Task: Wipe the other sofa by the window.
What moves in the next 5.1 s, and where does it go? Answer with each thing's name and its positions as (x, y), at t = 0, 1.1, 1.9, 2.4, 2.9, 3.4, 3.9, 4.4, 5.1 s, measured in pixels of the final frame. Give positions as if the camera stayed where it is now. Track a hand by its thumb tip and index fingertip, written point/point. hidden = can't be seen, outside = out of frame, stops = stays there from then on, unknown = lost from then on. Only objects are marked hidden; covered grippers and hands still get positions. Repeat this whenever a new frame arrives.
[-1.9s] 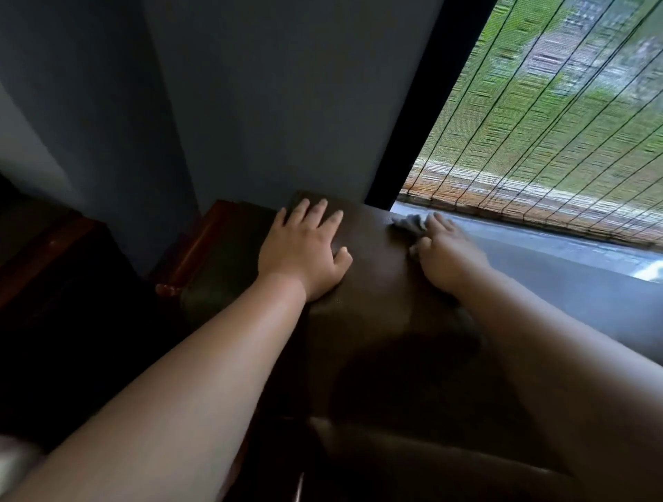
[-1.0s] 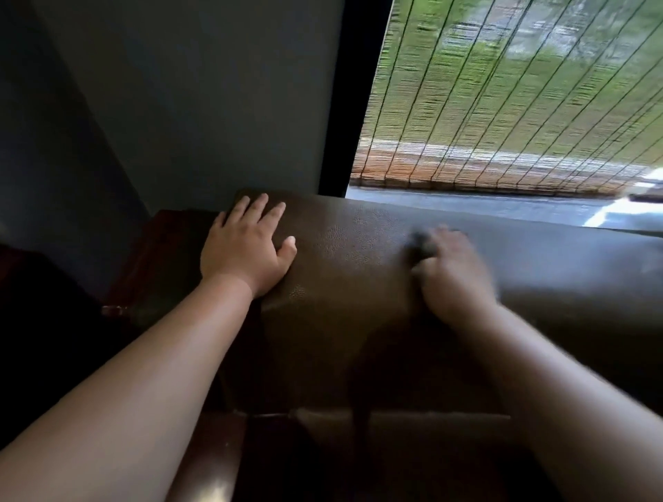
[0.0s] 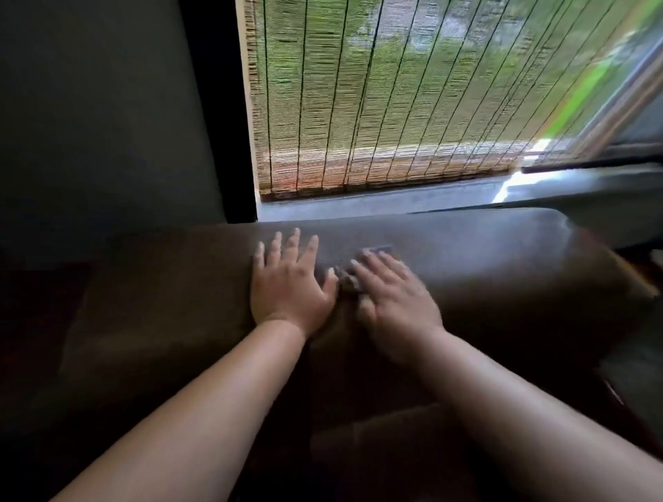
small gray cleaning cloth: (358, 269) (496, 259) (523, 219) (540, 232) (575, 262) (509, 226) (565, 256) (617, 286) (576, 334)
left hand: (329, 271)/(312, 239) (329, 266)/(309, 237) (417, 260)/(396, 233) (415, 260)/(394, 233) (497, 250)/(478, 228) (513, 259)/(494, 232) (517, 257)/(497, 228) (517, 256)/(499, 228) (573, 313)/(587, 283)
right hand: (363, 296)/(359, 263) (493, 269)/(489, 249) (524, 224)/(518, 213) (539, 238)/(529, 229) (560, 278)/(554, 255) (518, 231)/(505, 211) (561, 278)/(553, 256) (608, 292)/(631, 284) (524, 327)/(559, 316)

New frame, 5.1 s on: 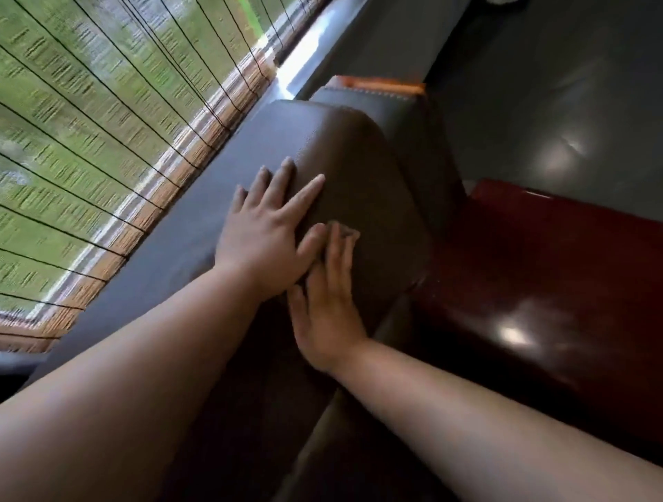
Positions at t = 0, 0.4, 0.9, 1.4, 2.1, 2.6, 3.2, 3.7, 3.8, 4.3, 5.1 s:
small gray cleaning cloth: (344, 234) (388, 239) (342, 183) (339, 228) (300, 292) (292, 277) (319, 307) (340, 348) (303, 348) (206, 411) (203, 445)
left hand: (316, 221)/(312, 171) (322, 226)/(318, 174) (318, 223)/(308, 173) (290, 220)/(298, 179) (231, 303)/(221, 248) (230, 301)/(215, 246) (231, 301)/(216, 247) (226, 296)/(219, 247) (231, 296)/(224, 248) (103, 481)/(90, 415) (99, 485)/(84, 421)
right hand: (290, 282)/(314, 233) (374, 249)/(398, 231) (335, 203)/(354, 164) (331, 248)/(359, 208) (273, 313)/(311, 282) (274, 299)/(315, 256) (307, 324)/(329, 288) (326, 362)/(348, 342) (276, 365)/(305, 338) (179, 442)/(220, 388) (174, 479)/(207, 433)

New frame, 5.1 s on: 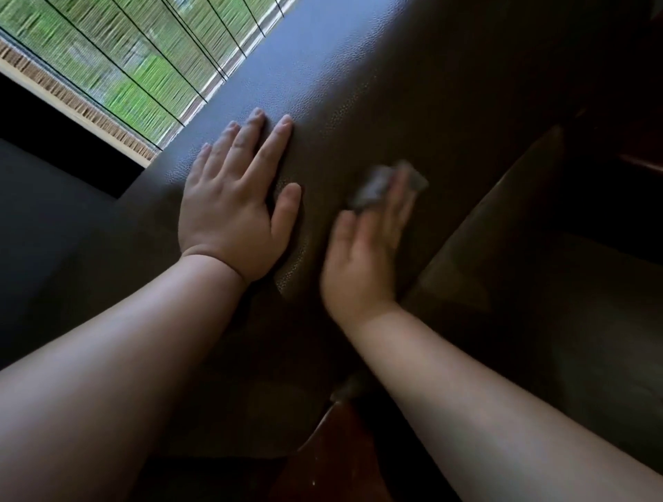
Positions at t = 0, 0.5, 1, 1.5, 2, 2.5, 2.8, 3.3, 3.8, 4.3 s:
small gray cleaning cloth: (377, 188) (341, 159) (260, 274) (283, 316) (279, 330) (331, 344) (158, 421) (244, 417) (335, 409) (335, 417)
left hand: (291, 183)/(277, 119) (277, 175)/(273, 118) (181, 287)/(168, 224) (180, 285)/(165, 224) (180, 283)/(164, 225) (161, 364)/(144, 294) (125, 391)/(106, 328) (135, 394)/(100, 331) (136, 391)/(78, 336) (198, 405)/(133, 374)
right hand: (351, 210)/(373, 189) (314, 185)/(325, 146) (239, 318)/(246, 260) (253, 361)/(271, 304) (269, 368)/(279, 328) (316, 362)/(345, 323) (138, 471)/(117, 454) (226, 456)/(222, 419) (314, 456)/(331, 401) (320, 455)/(339, 410)

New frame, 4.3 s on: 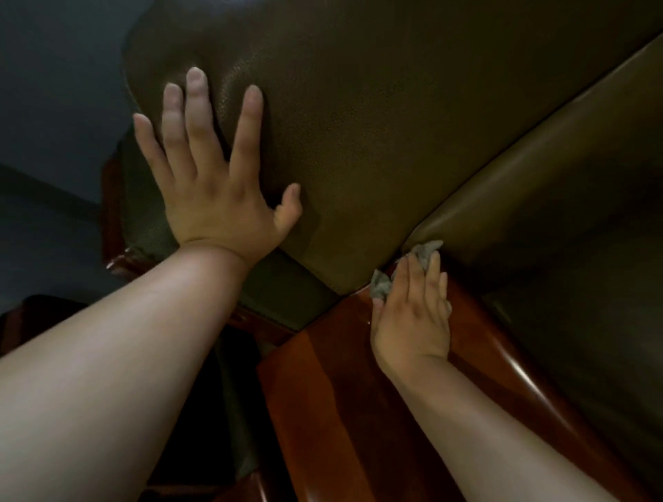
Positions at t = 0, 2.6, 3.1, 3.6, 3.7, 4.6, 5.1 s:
small gray cleaning cloth: (407, 264) (436, 289) (505, 145) (605, 65) (584, 81) (658, 34) outside
right hand: (383, 296)/(412, 259) (450, 310)/(441, 295) (486, 184)/(516, 140) (582, 91)/(604, 71) (556, 113)/(586, 82) (632, 72)/outside (654, 70)/outside

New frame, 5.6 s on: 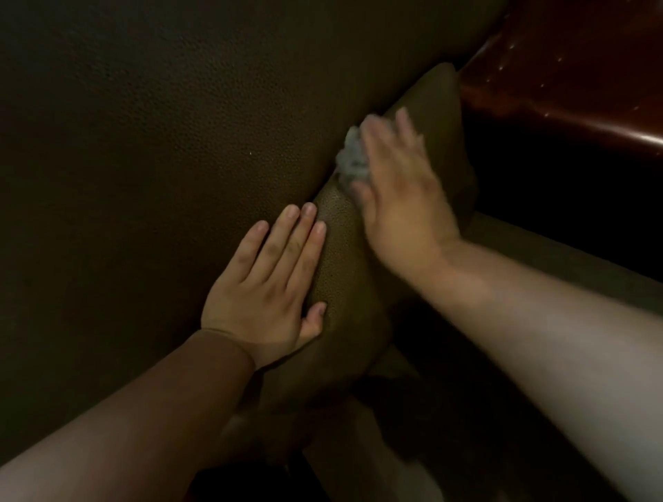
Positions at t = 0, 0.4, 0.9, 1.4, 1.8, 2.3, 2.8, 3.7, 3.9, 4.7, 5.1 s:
small gray cleaning cloth: (357, 155) (373, 128) (451, 108) (469, 176) (488, 184) (425, 221) (357, 319) (277, 399) (315, 368) (281, 293) (397, 153)
left hand: (315, 289)/(308, 214) (316, 289)/(319, 219) (323, 290)/(320, 220) (325, 289)/(322, 219) (324, 286)/(321, 217) (325, 286)/(323, 219) (317, 301)/(314, 234) (194, 487)/(175, 425) (195, 486)/(176, 424) (284, 404)/(260, 339) (361, 287)/(311, 216)
right hand: (363, 179)/(373, 122) (376, 150)/(401, 93) (437, 127)/(473, 85) (454, 182)/(487, 169) (467, 184)/(493, 178) (410, 234)/(447, 212) (331, 340)/(378, 312) (239, 426)/(303, 377) (289, 387)/(340, 350) (308, 311)/(256, 265) (409, 155)/(388, 123)

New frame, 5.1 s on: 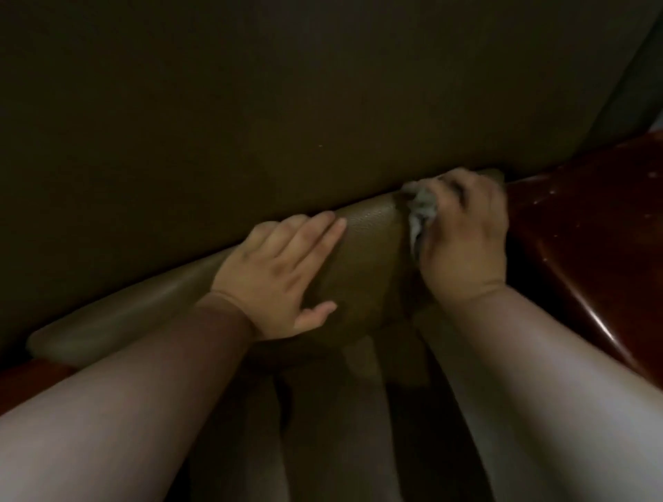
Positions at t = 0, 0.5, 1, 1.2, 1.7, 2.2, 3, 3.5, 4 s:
small gray cleaning cloth: (423, 212) (498, 220) outside hidden hidden hidden hidden hidden hidden
left hand: (329, 298)/(327, 217) (357, 297)/(334, 219) outside/(295, 441) unknown
right hand: (430, 220)/(430, 185) (509, 222)/(520, 205) (657, 501)/(639, 480) unknown

